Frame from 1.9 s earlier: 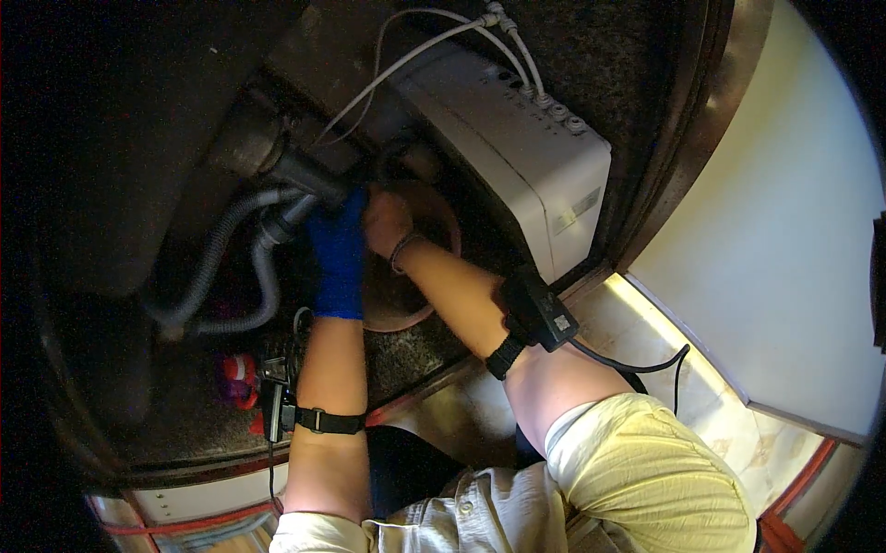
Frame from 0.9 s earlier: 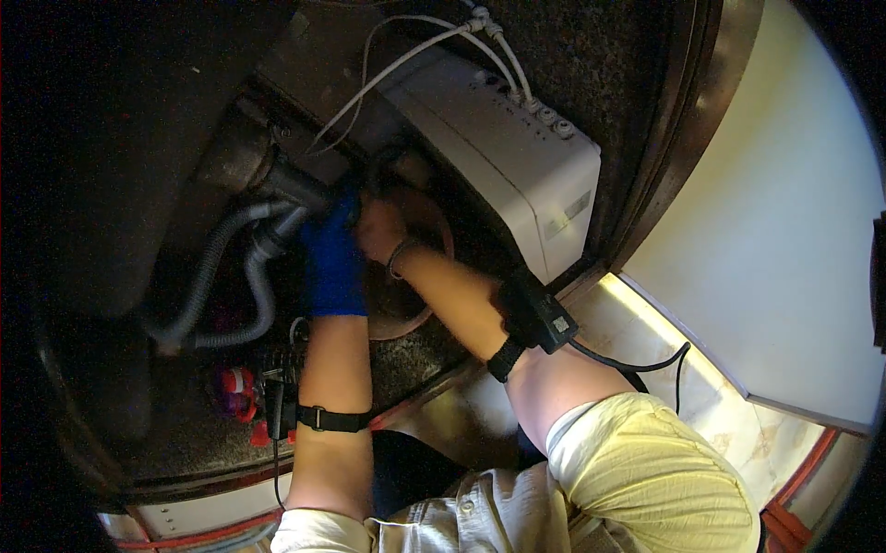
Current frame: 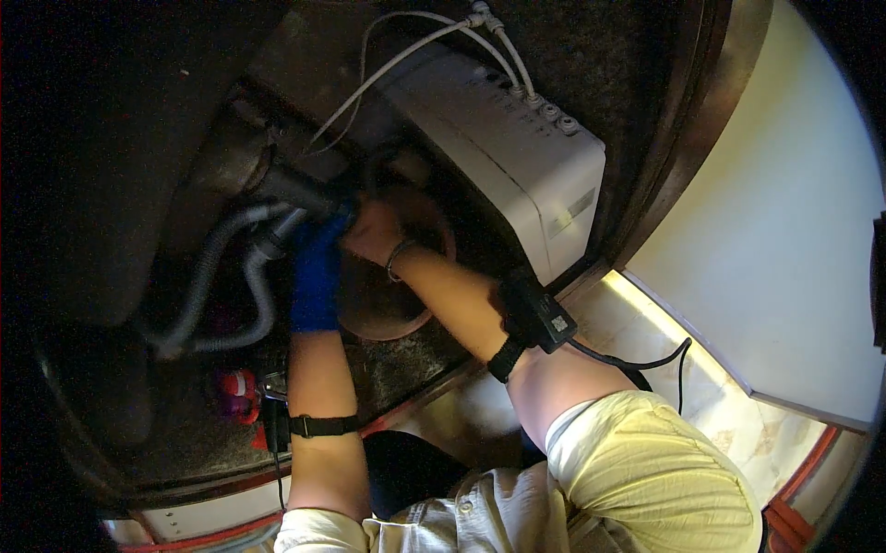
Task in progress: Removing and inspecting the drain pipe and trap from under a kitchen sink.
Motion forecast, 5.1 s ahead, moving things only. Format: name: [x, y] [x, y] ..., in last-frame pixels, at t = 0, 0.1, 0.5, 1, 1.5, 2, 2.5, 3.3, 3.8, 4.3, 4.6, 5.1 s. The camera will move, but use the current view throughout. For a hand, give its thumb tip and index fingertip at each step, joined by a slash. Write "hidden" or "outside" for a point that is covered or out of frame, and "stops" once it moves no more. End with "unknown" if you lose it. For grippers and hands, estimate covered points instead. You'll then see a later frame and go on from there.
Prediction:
dark grey plastic drain trap: [341, 207] [340, 207] [336, 206] [339, 207] [353, 231] [342, 228] [336, 228] [350, 214] [361, 228] [354, 233] [348, 238] [339, 242]
left hand: [345, 219]/[337, 199] [343, 220]/[336, 200] [348, 210]/[332, 196] [350, 207]/[332, 191] [367, 252]/[351, 234] [370, 227]/[357, 212] [361, 230]/[357, 213] [377, 205]/[374, 190] [390, 223]/[366, 202] [388, 243]/[369, 226] [382, 274]/[373, 266] [377, 309]/[378, 302]
right hand: [347, 233]/[349, 205] [347, 231]/[350, 204] [346, 230]/[347, 199] [353, 221]/[347, 203] [335, 250]/[341, 203] [331, 246]/[347, 189] [318, 237]/[340, 180] [339, 228]/[351, 163] [349, 166]/[345, 152] [360, 215]/[350, 194] [350, 242]/[356, 193] [343, 249]/[343, 203]

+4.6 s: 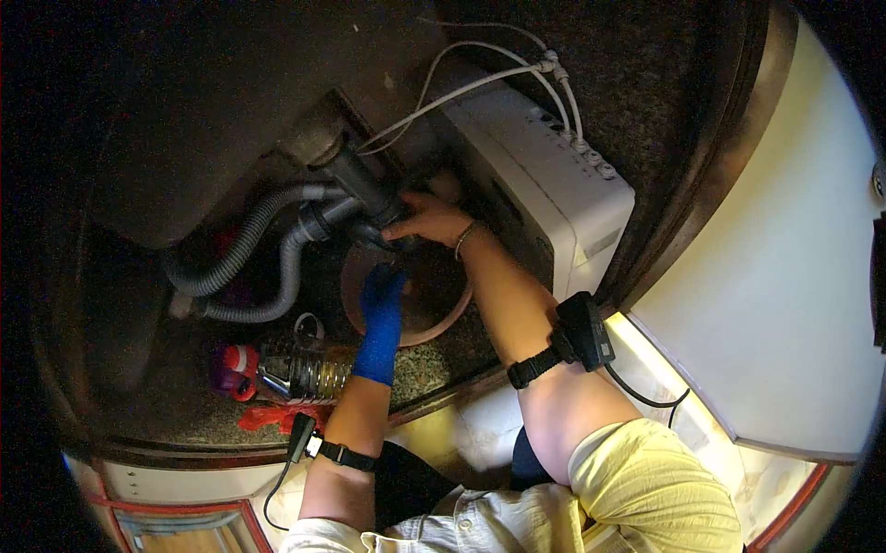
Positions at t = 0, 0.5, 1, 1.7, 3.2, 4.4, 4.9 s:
left hand: [402, 280]/[395, 271] [390, 313]/[391, 307] [390, 314]/[392, 304] [364, 296]/[392, 279] [362, 296]/[381, 279] [375, 240]/[365, 220] [400, 234]/[390, 216]
right hand: [387, 240]/[397, 196] [380, 245]/[385, 202] [374, 237]/[398, 195] [443, 280]/[435, 294] [376, 330]/[372, 293] [390, 250]/[403, 205] [382, 226]/[398, 205]

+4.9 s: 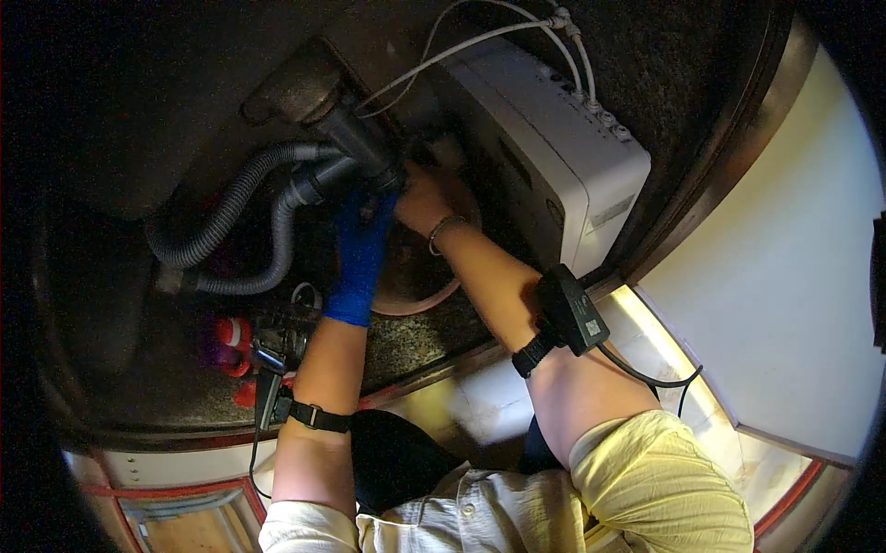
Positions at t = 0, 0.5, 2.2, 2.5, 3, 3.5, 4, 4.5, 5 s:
dark grey plastic drain trap: [379, 191] [372, 192] [394, 172] [366, 191] [371, 208] [364, 214] [368, 212] [381, 211] [386, 203]
left hand: [386, 201]/[375, 184] [385, 201]/[378, 182] [377, 204]/[379, 182] [372, 201]/[371, 181] [385, 218]/[373, 194] [382, 208]/[376, 185] [362, 200]/[379, 180] [396, 213]/[379, 191] [390, 206]/[390, 197]
right hand: [368, 195]/[384, 173] [371, 214]/[387, 174] [371, 236]/[363, 199] [376, 214]/[380, 169] [358, 203]/[370, 163] [348, 214]/[357, 169] [343, 217]/[347, 170] [348, 210]/[353, 167] [360, 203]/[364, 157]

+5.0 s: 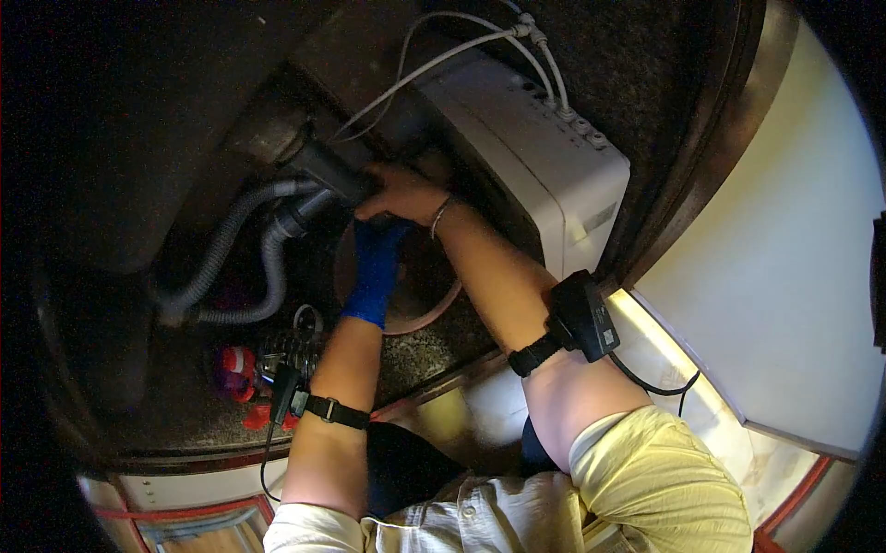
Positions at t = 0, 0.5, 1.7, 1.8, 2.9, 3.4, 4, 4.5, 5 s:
dark grey plastic drain trap: [379, 221] [359, 227] [359, 227] [358, 227] [375, 223] [344, 216] [384, 220] [370, 227] [353, 226]
right hand: [351, 225]/[353, 179] [341, 231]/[339, 167] [334, 230]/[349, 176] [335, 230]/[352, 178] [353, 229]/[349, 165] [332, 229]/[343, 171] [360, 226]/[345, 177] [342, 232]/[333, 161] [338, 235]/[337, 159]

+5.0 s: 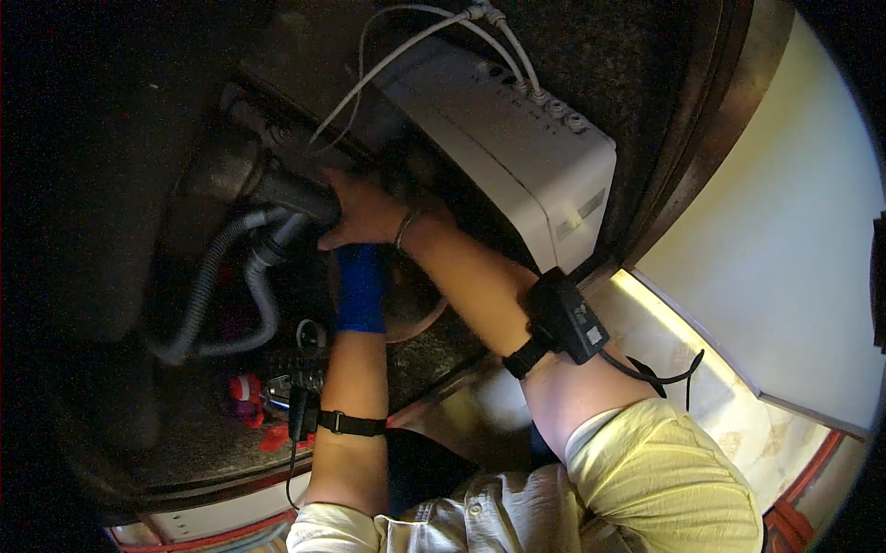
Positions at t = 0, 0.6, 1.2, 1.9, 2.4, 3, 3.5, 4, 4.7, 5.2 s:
left hand: [371, 230]/[374, 222] [374, 229]/[381, 221] [376, 221]/[372, 215] [372, 231]/[371, 222] [379, 224]/[374, 209] [390, 242]/[383, 225] [387, 238]/[377, 222] [381, 235]/[376, 220] [380, 234]/[375, 224] [376, 229]/[377, 218]
right hand: [328, 248]/[316, 172] [321, 248]/[323, 163] [316, 246]/[313, 166] [316, 240]/[336, 156] [322, 248]/[325, 168] [321, 237]/[329, 158] [325, 248]/[315, 177] [328, 237]/[327, 165] [333, 237]/[337, 169] [328, 236]/[337, 163]

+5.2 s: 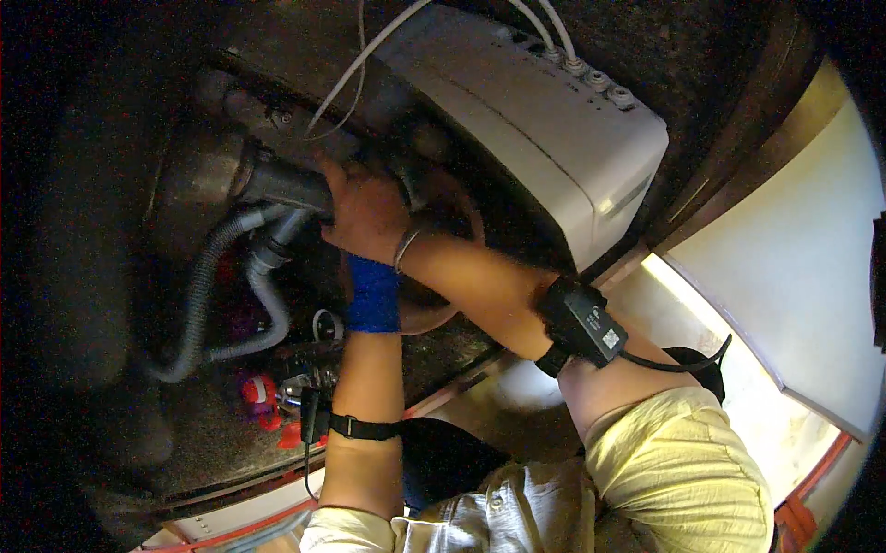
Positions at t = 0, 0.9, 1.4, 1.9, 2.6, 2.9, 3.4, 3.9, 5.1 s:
dark grey plastic drain trap: [346, 229] [343, 231] [354, 224] [352, 234] [361, 222] [357, 221] [353, 213] [349, 204] [342, 224]
left hand: [380, 215]/[381, 202] [385, 224]/[374, 204] [367, 215]/[363, 198] [379, 240]/[373, 228] [379, 232]/[370, 209] [378, 229]/[369, 211] [369, 216]/[360, 201] [349, 221]/[352, 204] [349, 239]/[355, 219]
right hand: [326, 231]/[327, 150] [331, 234]/[318, 162] [339, 241]/[333, 150] [337, 249]/[313, 178] [361, 241]/[350, 161] [377, 252]/[359, 187] [368, 229]/[368, 182] [355, 240]/[350, 196] [350, 255]/[337, 196]

